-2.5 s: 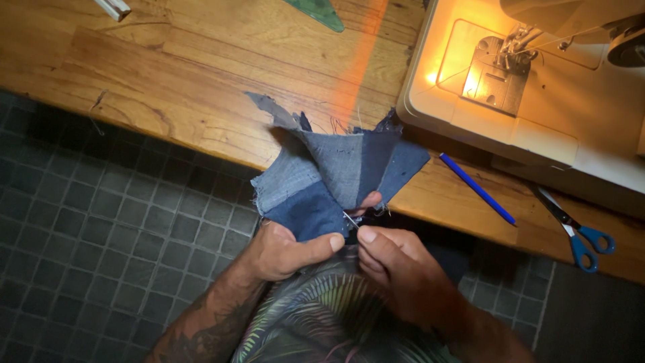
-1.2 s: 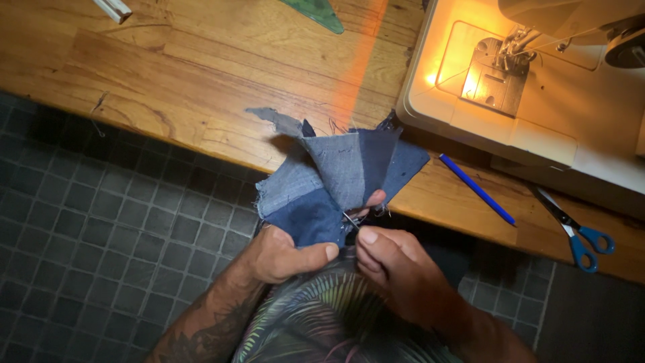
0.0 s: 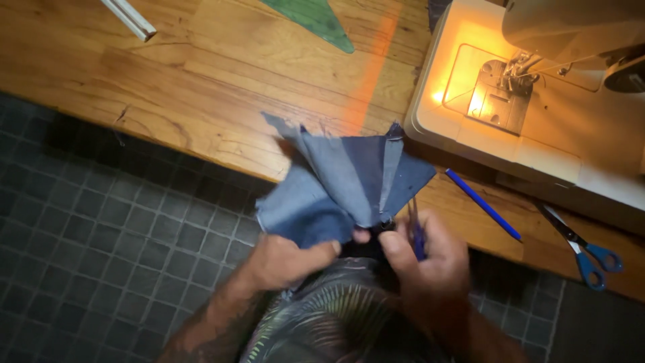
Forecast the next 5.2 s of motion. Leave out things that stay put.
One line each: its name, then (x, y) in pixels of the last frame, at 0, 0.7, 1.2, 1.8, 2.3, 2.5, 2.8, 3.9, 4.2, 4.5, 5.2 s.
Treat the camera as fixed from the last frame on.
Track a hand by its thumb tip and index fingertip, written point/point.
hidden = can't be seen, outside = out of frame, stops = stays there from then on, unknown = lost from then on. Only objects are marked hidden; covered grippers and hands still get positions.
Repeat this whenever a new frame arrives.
denim patchwork strip with faded panel: (365, 173) (371, 172) (385, 178) (384, 179) (384, 180) (384, 180) (384, 176) (379, 178) (382, 179) stops
light and dark denim patchwork strip: (300, 212) (331, 227) (332, 228) (333, 230) (329, 230) (329, 231) (327, 230) (325, 238) (328, 242) (328, 243) (326, 247)
purple thread snips: (416, 230) (427, 205) (404, 224) (376, 247) (374, 246) (374, 246) stops
left hand: (336, 242)/(340, 219) (355, 244)/(363, 203) (358, 253)/(382, 217) (356, 252)/(384, 228) (352, 257)/(382, 221) (353, 261)/(382, 221) (353, 259)/(383, 223) (343, 262)/(358, 208) (350, 271)/(385, 216) (349, 273)/(377, 220) (345, 277)/(371, 216)
right hand: (390, 237)/(401, 246) (390, 209)/(406, 217) (420, 248)/(416, 286) (380, 255)/(343, 270) (381, 255)/(397, 291) (381, 255)/(395, 285) (379, 255)/(395, 284) (378, 254)/(395, 289) (377, 255)/(394, 295) (377, 255)/(393, 291) (378, 255)/(391, 295)

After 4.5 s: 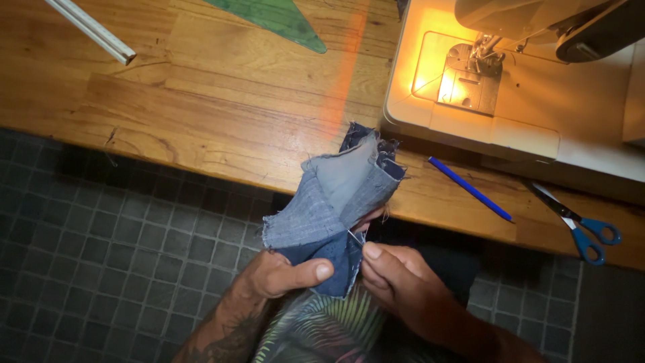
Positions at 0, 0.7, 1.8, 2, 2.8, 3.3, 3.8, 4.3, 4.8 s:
denim patchwork strip with faded panel: (358, 173) (359, 178) (362, 181) (362, 181) (369, 181) (372, 183) (369, 185) stops
light and dark denim patchwork strip: (309, 241) (310, 245) (309, 254) (309, 257) (308, 253) (327, 246) (322, 246) (317, 244) (318, 242)
purple thread snips: (359, 240) (358, 242) (357, 247) (356, 247) (419, 246) (426, 218) (423, 224) (365, 252) (364, 249)
left hand: (331, 268)/(358, 214) (328, 272)/(353, 211) (325, 279)/(338, 240) (326, 284)/(338, 233) (259, 248)/(314, 227) (343, 255)/(355, 213) (340, 260)/(366, 222) (337, 261)/(340, 232) (337, 260)/(342, 228)
right hand: (367, 249)/(386, 283) (366, 249)/(383, 288) (362, 254)/(383, 289) (363, 254)/(383, 285) (379, 234)/(392, 248) (389, 207)/(404, 229) (397, 215)/(398, 233) (376, 259)/(395, 291) (370, 257)/(400, 291)

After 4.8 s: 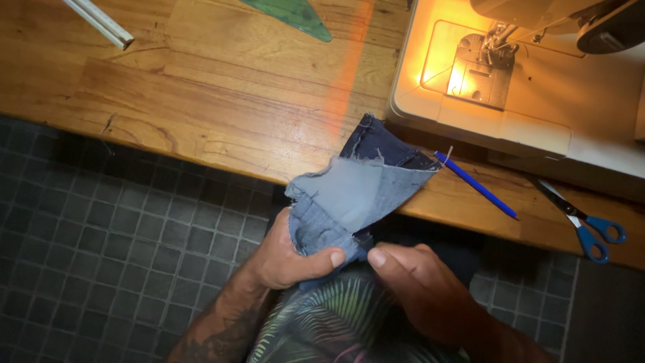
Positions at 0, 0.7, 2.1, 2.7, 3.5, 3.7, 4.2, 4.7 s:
light and dark denim patchwork strip: (321, 236) (325, 241) (324, 242) (321, 243) (320, 242) (324, 248) (331, 239) (335, 236)
purple thread snips: (367, 244) (364, 247) (359, 245) (359, 245) (359, 247) (384, 235) (400, 243) (412, 229)
left hand: (340, 254)/(345, 222) (338, 260)/(345, 226) (328, 265)/(344, 234) (327, 266)/(342, 238) (326, 268)/(363, 216) (332, 278)/(327, 265) (364, 267)/(368, 245) (367, 257)/(366, 246)
right hand: (373, 252)/(403, 287) (369, 252)/(396, 284) (367, 250)/(391, 286) (367, 249)/(389, 286) (369, 251)/(391, 291) (389, 241)/(380, 276) (369, 241)/(398, 270) (382, 223)/(396, 251)

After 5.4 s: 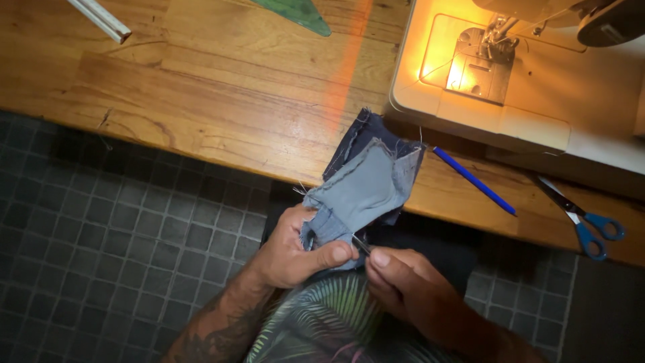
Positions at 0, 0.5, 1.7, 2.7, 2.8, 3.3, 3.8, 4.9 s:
light and dark denim patchwork strip: (326, 232) (328, 235) (329, 246) (325, 250) stops
left hand: (350, 249)/(353, 252) (351, 253)/(353, 252) (351, 276)/(345, 274) (346, 282)/(334, 275) (345, 282)/(344, 274) (342, 283)/(343, 271) (337, 281)/(333, 268) (339, 284)/(329, 275)

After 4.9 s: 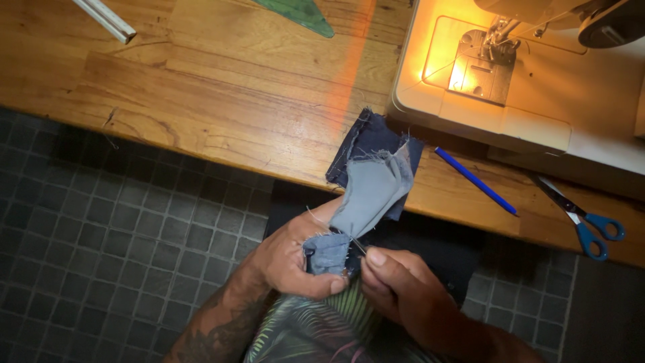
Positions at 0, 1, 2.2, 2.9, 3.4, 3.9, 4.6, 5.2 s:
denim patchwork strip with faded panel: (376, 173) (373, 175) (372, 177) (305, 117) (271, 124) (269, 131) (290, 96) (273, 140)
light and dark denim patchwork strip: (326, 253) (323, 255) (318, 258) (254, 183) (233, 180) (286, 269) (267, 136) (261, 155)
purple thread snips: (361, 248) (357, 251) (355, 249) (443, 165) (454, 185) stops
left hand: (343, 282)/(333, 273) (334, 285)/(347, 260) (330, 284)/(331, 277) (220, 134)/(231, 143) (203, 150)/(194, 125) (235, 259)/(247, 235) (220, 98)/(198, 67) (235, 119)/(224, 109)
right hand: (370, 252)/(384, 293) (365, 257)/(383, 302) (365, 255)/(388, 296) (422, 177)/(443, 148) (315, 194)/(341, 165) (330, 301)/(362, 285) (294, 185)/(300, 147) (310, 147)/(319, 148)

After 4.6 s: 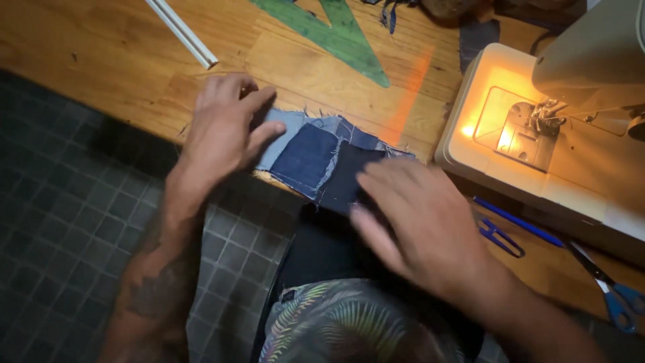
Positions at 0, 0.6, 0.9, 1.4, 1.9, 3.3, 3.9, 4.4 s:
denim patchwork strip with faded panel: (355, 135) (336, 171) (356, 188) (404, 247) (416, 264) (436, 290) (459, 266) (466, 268)
light and dark denim patchwork strip: (328, 166) (323, 183) (349, 207) (401, 266) (423, 292) (422, 312) (450, 288) (456, 293)
left hand: (287, 127)/(273, 97) (304, 148)/(296, 139) (311, 166)/(308, 158) (370, 203)/(354, 202) (383, 216)/(406, 144) (419, 265)/(430, 266) (431, 226)/(425, 271) (437, 314)/(453, 259)
right hand: (353, 215)/(361, 181) (367, 182)/(378, 186) (412, 212)/(412, 193) (476, 318)/(458, 305) (463, 256)/(470, 256) (434, 349)/(434, 329) (480, 259)/(486, 253) (509, 292)/(502, 280)

